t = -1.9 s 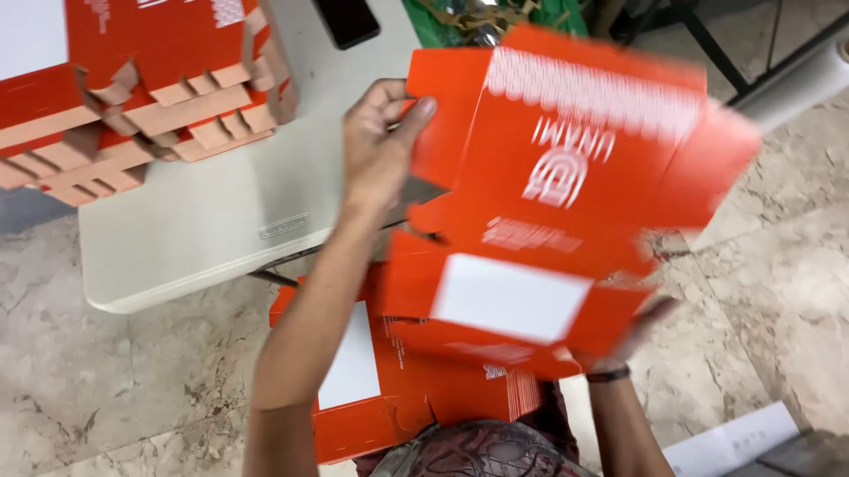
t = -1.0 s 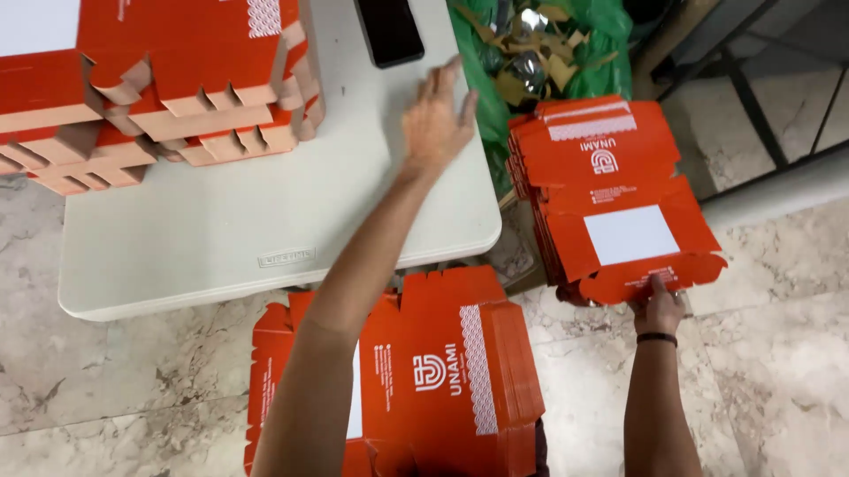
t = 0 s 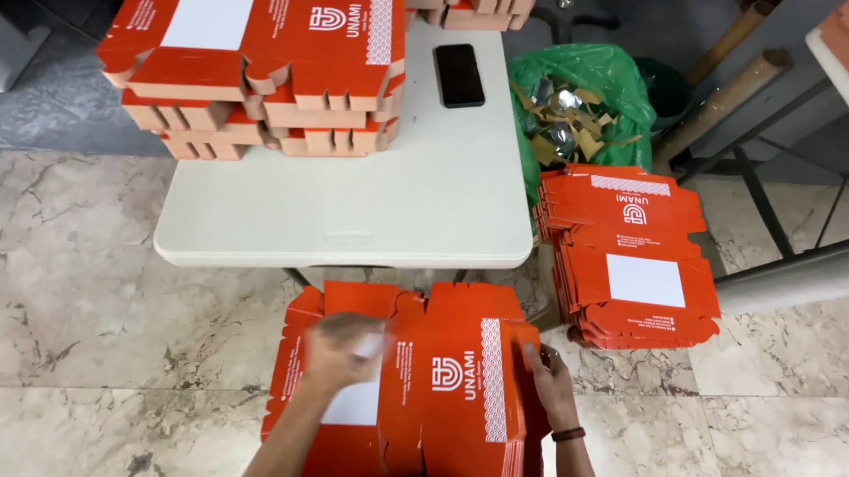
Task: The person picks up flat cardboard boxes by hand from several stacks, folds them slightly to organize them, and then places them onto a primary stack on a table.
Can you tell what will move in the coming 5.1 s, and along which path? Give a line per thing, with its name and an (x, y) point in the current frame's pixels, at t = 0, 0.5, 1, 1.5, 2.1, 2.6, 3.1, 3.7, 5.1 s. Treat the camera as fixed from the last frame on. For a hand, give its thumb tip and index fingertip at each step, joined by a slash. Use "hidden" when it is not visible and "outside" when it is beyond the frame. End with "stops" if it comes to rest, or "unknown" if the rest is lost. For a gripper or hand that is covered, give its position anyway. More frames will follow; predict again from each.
thick stack of flat orange UNAMI boxes: (409, 378) (416, 386) (370, 213) (335, 162) (363, 154) outside (279, 40) (294, 42) (311, 37)
left hand: (385, 332)/(384, 330) (320, 352)/(309, 341) (161, 250)/(117, 211) (147, 134)/(118, 92) (156, 163)/(131, 131) outside outside (85, 100)/(88, 77) (120, 86)/(99, 89)
right hand: (529, 346)/(537, 343) (488, 358)/(504, 357) (531, 238)/(558, 211) (487, 144)/(522, 102) (505, 161)/(514, 125) outside outside (354, 106)/(388, 110) (350, 112)/(380, 105)

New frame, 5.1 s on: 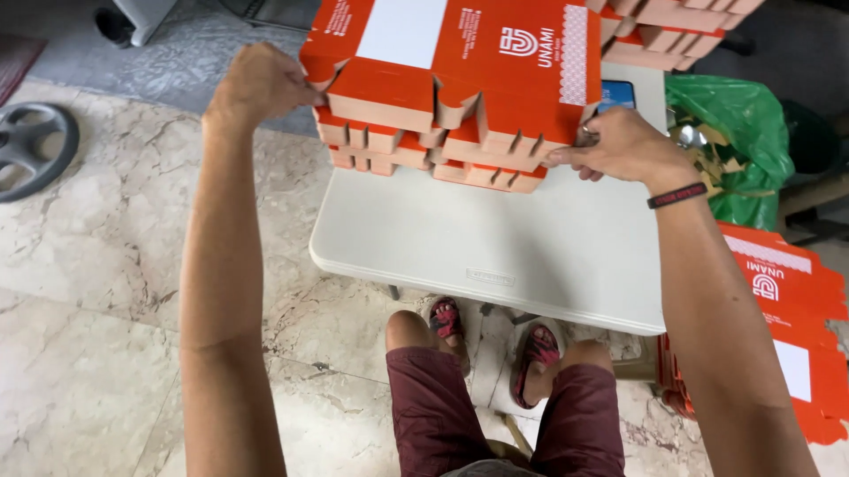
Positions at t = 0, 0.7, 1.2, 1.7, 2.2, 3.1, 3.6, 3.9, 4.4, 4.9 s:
thick stack of flat orange UNAMI boxes: (458, 46) (440, 65) stops
bundle of flat orange UNAMI boxes: (783, 325) (783, 325) (769, 325) (752, 314) (746, 311) (748, 311) (824, 328) (803, 348) (753, 396) (557, 335)
left hand: (320, 100)/(302, 102) (280, 156)/(262, 128) (672, 404)/(656, 371) (729, 372)/(685, 331) (735, 385)/(685, 339) (732, 388)/(679, 339) (731, 363)/(695, 338) (683, 408)/(723, 447) (630, 383)/(622, 366) (457, 341)/(458, 324)
right hand: (546, 164)/(573, 160) (673, 276)/(657, 293) (836, 410)/(843, 422) (808, 356)/(823, 366) (796, 352)/(822, 357) (820, 353)/(831, 355) unknown

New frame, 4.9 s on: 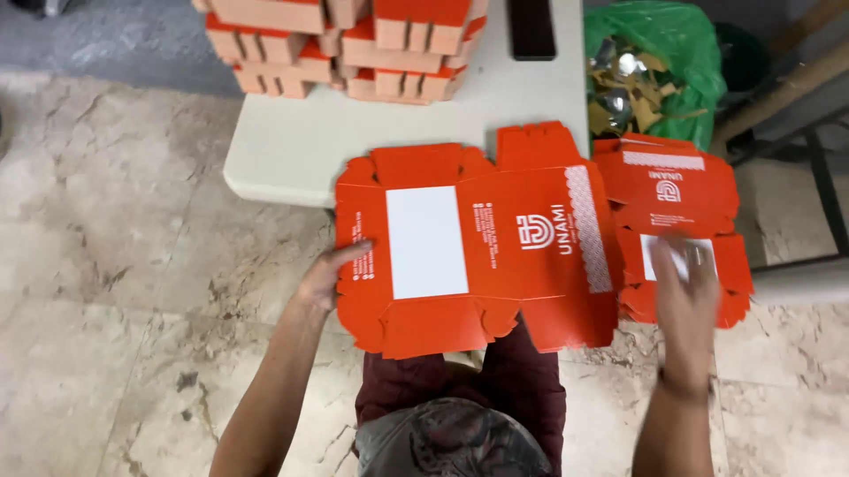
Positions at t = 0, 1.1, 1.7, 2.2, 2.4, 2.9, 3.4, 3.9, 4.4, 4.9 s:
bundle of flat orange UNAMI boxes: (480, 241) (474, 80) (484, 113) (469, 330) (453, 319) (446, 336) (433, 344) (468, 346) (473, 345) (492, 339)
left hand: (374, 246)/(380, 236) (344, 98)/(324, 66) (355, 131)/(330, 110) (374, 317)/(366, 329) (374, 309)/(369, 303) (367, 310)/(381, 306) (316, 327)/(324, 297) (385, 287)/(361, 253) (465, 267)/(459, 295) (423, 242)/(422, 273)
right hand: (657, 255)/(647, 258) (625, 93)/(651, 53) (616, 140)/(633, 133) (553, 322)/(571, 352) (555, 294)/(565, 306) (486, 235)/(490, 250) (519, 273)/(544, 285) (503, 299)/(539, 300) (598, 385)/(570, 336) (577, 397)/(571, 379)

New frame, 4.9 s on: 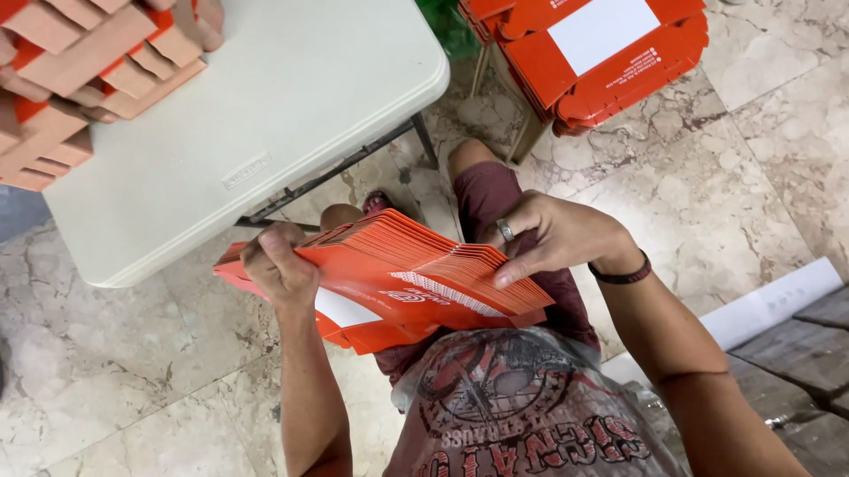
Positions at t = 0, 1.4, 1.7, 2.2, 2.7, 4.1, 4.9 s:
bundle of flat orange UNAMI boxes: (391, 281) (367, 279) (360, 277) (382, 280) (396, 258) (400, 246) (385, 263)
bundle of flat orange UNAMI boxes: hidden hidden hidden hidden hidden outside (594, 1)
left hand: (267, 233)/(306, 254) (245, 235)/(288, 245) (254, 222)/(291, 248) (361, 167)/(373, 186) (392, 169)/(387, 146) outside (312, 263)/(319, 265)
right hand: (488, 291)/(480, 273) (454, 268)/(428, 229) (448, 226)/(427, 180) unknown

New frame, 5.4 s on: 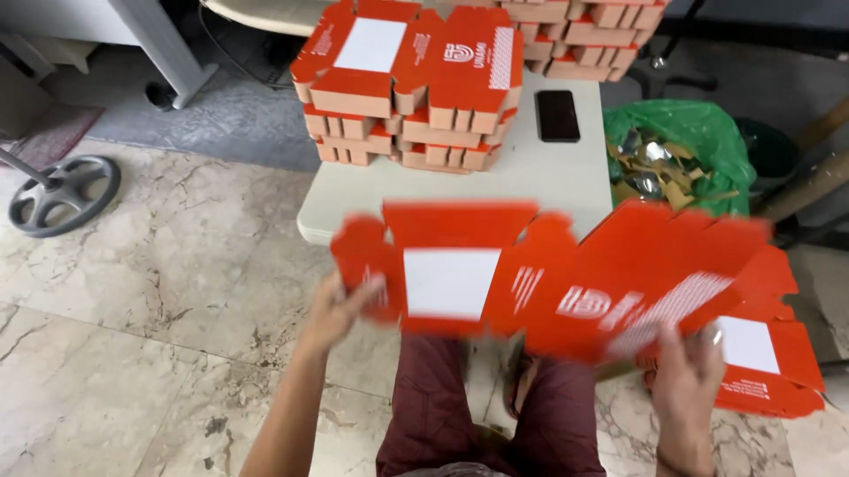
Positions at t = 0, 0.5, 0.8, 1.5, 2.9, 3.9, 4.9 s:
bundle of flat orange UNAMI boxes: (531, 278) (497, 143) (496, 134) (477, 43) (418, 62) (417, 67) (444, 92)
left hand: (378, 280)/(376, 290) (380, 157)/(379, 146) (372, 173)/(357, 143) (293, 82)/(262, 37) (307, 93)/(299, 90) (303, 90)/(293, 89) (447, 337)/(446, 331)
right hand: (668, 320)/(676, 324) (621, 188)/(633, 167) (609, 204)/(636, 178) (604, 114)/(625, 102) (493, 124)/(509, 115) (478, 116)/(514, 121) outside

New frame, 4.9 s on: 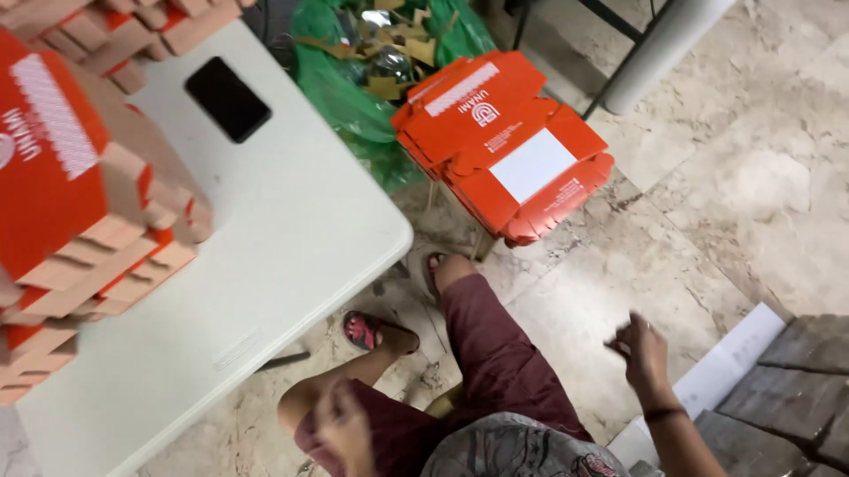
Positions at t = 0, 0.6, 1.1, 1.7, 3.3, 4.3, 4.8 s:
bundle of flat orange UNAMI boxes: (507, 143) (504, 138) (503, 136) (499, 136) (510, 163) hidden (462, 250)
left hand: (341, 388)/(337, 381) (516, 208)/(480, 201) (513, 201)/(474, 194) (490, 199)/(458, 196) (503, 205)/(491, 219) (466, 189)/(496, 180) (300, 342)/(302, 306)
right hand: (632, 312)/(624, 326) (560, 135)/(578, 139) (554, 142)/(577, 136) (553, 142)/(577, 135) (639, 199)/(603, 212) unknown

